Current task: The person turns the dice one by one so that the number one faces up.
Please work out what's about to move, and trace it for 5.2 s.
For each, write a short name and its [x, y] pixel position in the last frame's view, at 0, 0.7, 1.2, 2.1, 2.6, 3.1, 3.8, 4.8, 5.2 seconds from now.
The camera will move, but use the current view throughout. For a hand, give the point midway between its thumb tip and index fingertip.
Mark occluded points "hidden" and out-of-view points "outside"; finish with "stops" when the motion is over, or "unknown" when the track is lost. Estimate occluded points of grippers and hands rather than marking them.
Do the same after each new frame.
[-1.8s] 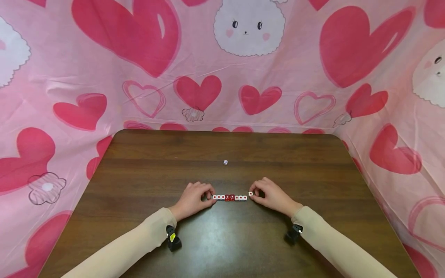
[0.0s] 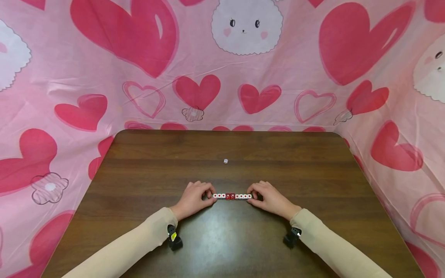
small white die: [225, 161] [225, 161] hidden hidden [224, 166] [220, 173] [211, 186] [209, 197] [210, 197]
left hand: [215, 200] [215, 173] [226, 160] [225, 165] [224, 169] [220, 176] [212, 191] [210, 202] [210, 202]

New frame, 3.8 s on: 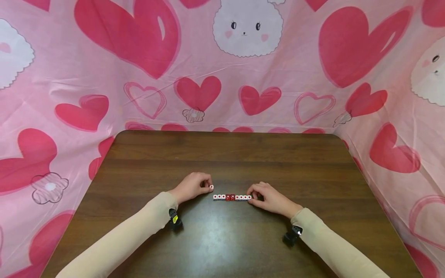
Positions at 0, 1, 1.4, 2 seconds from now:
small white die: [211, 187] [210, 197] stops
left hand: [212, 191] [210, 202] stops

